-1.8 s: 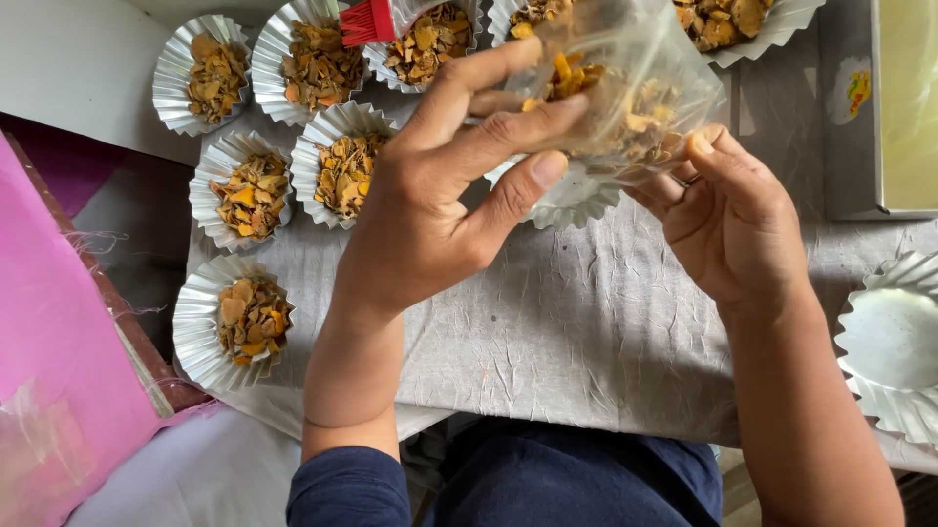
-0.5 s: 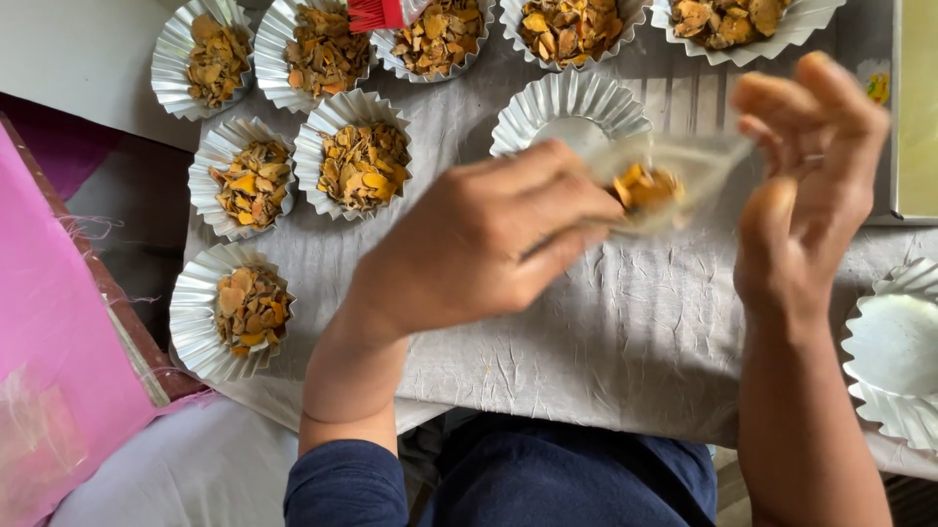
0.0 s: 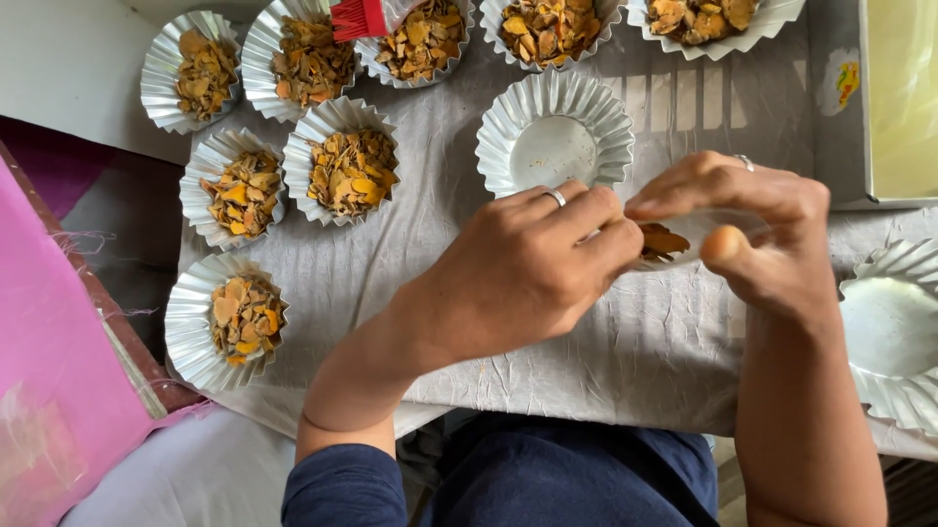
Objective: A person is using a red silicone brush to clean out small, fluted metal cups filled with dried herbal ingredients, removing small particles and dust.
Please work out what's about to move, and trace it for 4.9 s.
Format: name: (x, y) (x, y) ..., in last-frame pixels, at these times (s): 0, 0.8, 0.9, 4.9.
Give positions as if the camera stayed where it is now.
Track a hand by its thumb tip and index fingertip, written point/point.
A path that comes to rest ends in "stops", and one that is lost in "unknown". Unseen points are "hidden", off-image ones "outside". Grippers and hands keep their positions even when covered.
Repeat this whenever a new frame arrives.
clear zip bag of dried herb slices: (667, 243) (633, 204) (634, 205) hidden
left hand: (617, 231)/(611, 245) (624, 190)/(597, 38) (635, 194)/(639, 168) outside
right hand: (702, 247)/(649, 220) (678, 185)/(659, 155) (669, 179)/(664, 161) unknown

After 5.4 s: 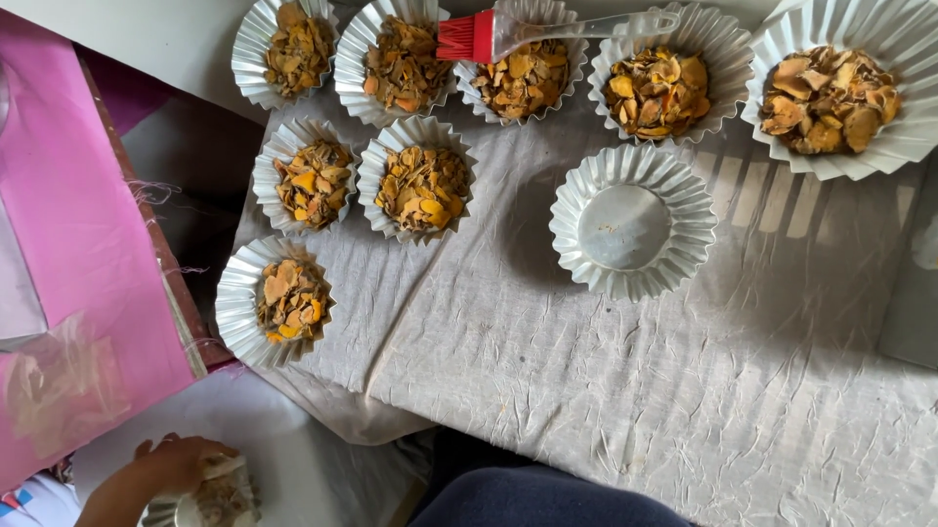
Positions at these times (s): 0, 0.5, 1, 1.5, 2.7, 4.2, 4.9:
red silicone brush with clear handle: (525, 32) (525, 32) (525, 32) (525, 32) (525, 32) hidden (446, 140)
wide fluted metal cup: (632, 221) (632, 221) (642, 222) (761, 244) (751, 281) stops
fluted metal cup of dried herbs: (416, 179) (416, 179) (418, 173) (588, 197) (600, 188) stops
fluted metal cup of dried herbs: (274, 300) (274, 300) (274, 300) (274, 300) (432, 220) (432, 168) (432, 168)
left hand: (186, 472)/(233, 456) (227, 397)/(231, 378) (428, 248)/(442, 226) (566, 265)/(574, 252) (437, 292)/(432, 279) unknown

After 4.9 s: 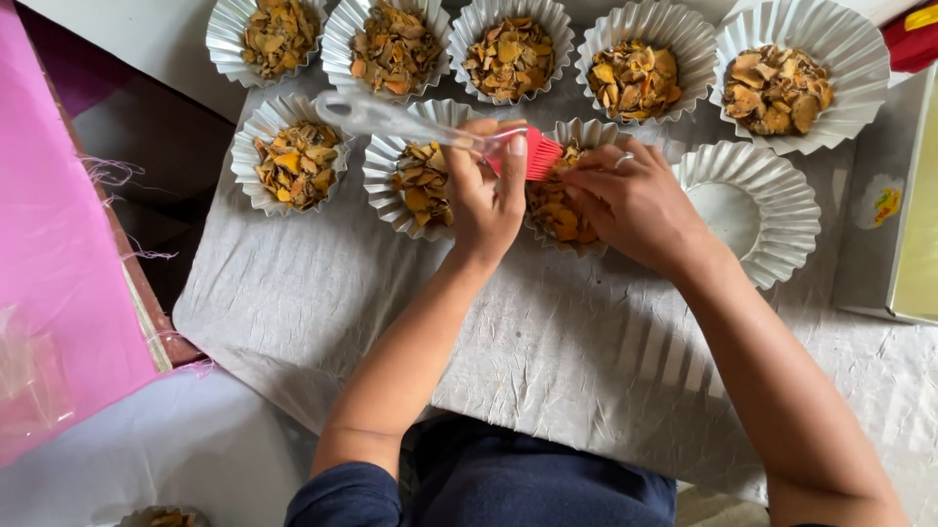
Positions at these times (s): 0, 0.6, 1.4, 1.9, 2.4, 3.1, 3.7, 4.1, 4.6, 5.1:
red silicone brush with clear handle: (447, 130) (499, 204) (518, 178) (519, 204) (503, 166) (528, 212) (500, 175) (492, 176) (515, 162) (502, 170)
long dried herb slice: hidden (650, 164) hidden hidden hidden hidden hidden (747, 217) stops
small dried herb slice: hidden hidden hidden (636, 149) (733, 232) stops
orange dried herb slices: hidden hidden hidden hidden hidden hidden hidden hidden (638, 156) (735, 167)
left hand: (516, 143)/(493, 129) (583, 166)/(567, 144) (582, 147)/(576, 114) (597, 165)/(594, 135) (566, 142)/(555, 109) (598, 173)/(595, 142) (566, 146)/(556, 114) (568, 142)/(556, 111) (574, 162)/(571, 142) (578, 158)/(571, 128)
right hand: (569, 189)/(570, 181) (671, 179)/(667, 160) (645, 176)/(630, 167) (634, 163)/(632, 142) (727, 187)/(729, 152) (628, 157)/(625, 146) (702, 158)/(715, 137) (587, 188)/(589, 179) (641, 146)/(644, 135) (737, 156)/(731, 142)

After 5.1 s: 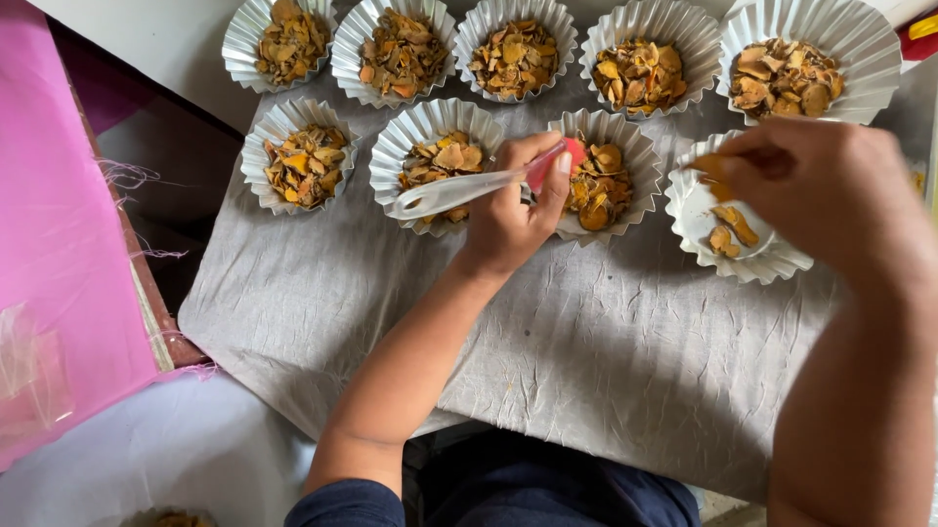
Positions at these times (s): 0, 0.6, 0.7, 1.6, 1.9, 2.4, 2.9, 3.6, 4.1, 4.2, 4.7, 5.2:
red silicone brush with clear handle: (495, 180) (482, 183) (487, 183) (495, 179) (486, 176) (501, 200) (499, 175) (493, 173) (469, 158) (477, 159) (484, 168) (479, 167)
orange dried herb slices: (714, 173) (750, 224) (750, 224) hidden hidden hidden hidden hidden hidden hidden hidden hidden
round dried herb slice: hidden hidden hidden hidden hidden hidden hidden (603, 187) (672, 173) (744, 167) (734, 216) hidden
left hand: (567, 169)/(560, 142) (559, 158)/(549, 132) (562, 156)/(552, 132) (563, 161)/(551, 127) (557, 156)/(546, 126) (579, 176)/(572, 145) (571, 161)/(563, 132) (574, 151)/(565, 125) (550, 143)/(540, 117) (551, 143)/(542, 116) (560, 147)/(550, 122) (562, 155)/(551, 130)
right hand: (721, 166)/(715, 154) (570, 198)/(579, 181) (570, 198)/(580, 189) (747, 178)/(772, 153) (588, 182)/(619, 175) (612, 171)/(614, 163) (735, 196)/(765, 199) (602, 190)/(609, 175) (683, 166)/(684, 152) (730, 175)/(741, 166) (575, 195)/(587, 160) (622, 156)/(619, 146)

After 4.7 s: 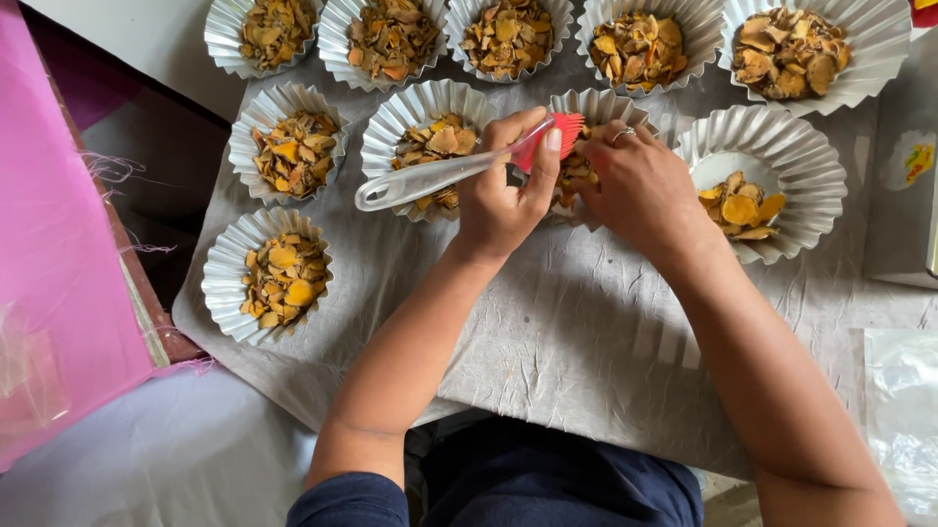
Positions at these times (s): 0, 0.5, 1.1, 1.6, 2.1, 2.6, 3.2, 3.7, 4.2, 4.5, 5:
red silicone brush with clear handle: (476, 162) (472, 161) (471, 144) (469, 145) (479, 156) (460, 147) (465, 148) (459, 156) (487, 156) (475, 152) (463, 151)
brown dried herb slice: hidden (615, 132) (741, 185) hidden hidden hidden hidden hidden hidden hidden hidden
pale dried herb slices: hidden hidden hidden hidden hidden hidden (593, 162) (611, 117) (624, 125) hidden hidden
left hand: (555, 140)/(544, 113) (557, 148)/(546, 121) (551, 135)/(539, 106) (552, 133)/(539, 105) (564, 145)/(553, 117) (541, 124)/(524, 93) (545, 127)/(528, 99) (547, 140)/(531, 107) (565, 142)/(555, 116) (561, 139)/(546, 107) (548, 135)/(532, 104)
right hand: (572, 187)/(584, 151) (621, 147)/(618, 136) (745, 175)/(761, 173) (573, 196)/(603, 183) (613, 139)/(604, 129) (709, 149)/(724, 133) (588, 165)/(586, 148) (618, 126)/(605, 123) (638, 137)/(624, 124) (767, 151)/(776, 154) (568, 185)/(578, 146)

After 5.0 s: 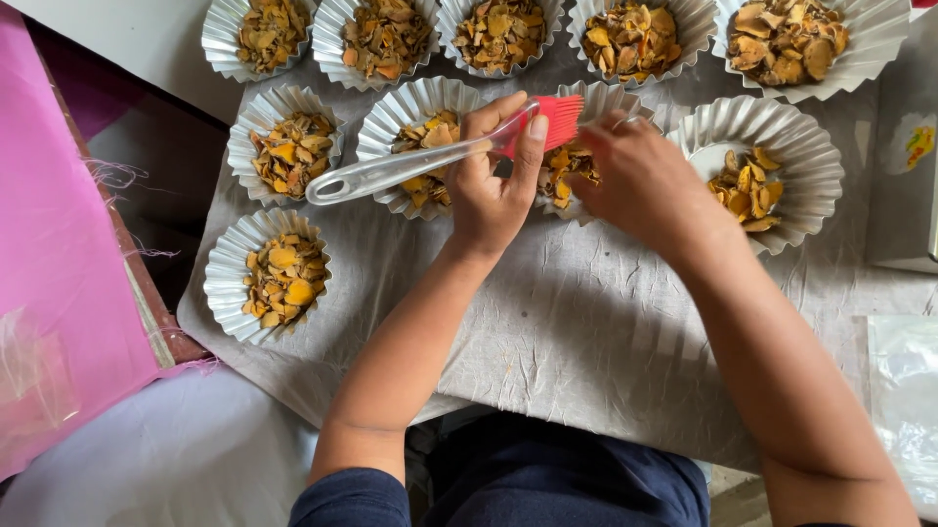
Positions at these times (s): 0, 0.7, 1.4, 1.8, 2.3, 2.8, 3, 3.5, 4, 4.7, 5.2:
red silicone brush with clear handle: (454, 151) (464, 152) (459, 168) (458, 171) (458, 175) (451, 165) (453, 154) (450, 143) (440, 145) (447, 153) (459, 154)
yellow dried herb slices: hidden (602, 130) (637, 108) hidden hidden hidden hidden hidden hidden hidden hidden
thin dried herb slice: hidden hidden hidden hidden hidden (590, 135) (608, 127) hidden hidden hidden hidden
pinch of dried herb slices: hidden hidden hidden hidden hidden hidden hidden hidden hidden (602, 124) (627, 109)
right hand: (564, 182)/(574, 142) (593, 143)/(582, 129) (652, 131)/(638, 113) (723, 140)/(727, 127) (578, 207)/(594, 179) (590, 145)/(583, 137) (619, 146)/(611, 136) (626, 175)/(633, 160) (574, 169)/(578, 149) (583, 147)/(576, 129) (631, 126)/(621, 112)

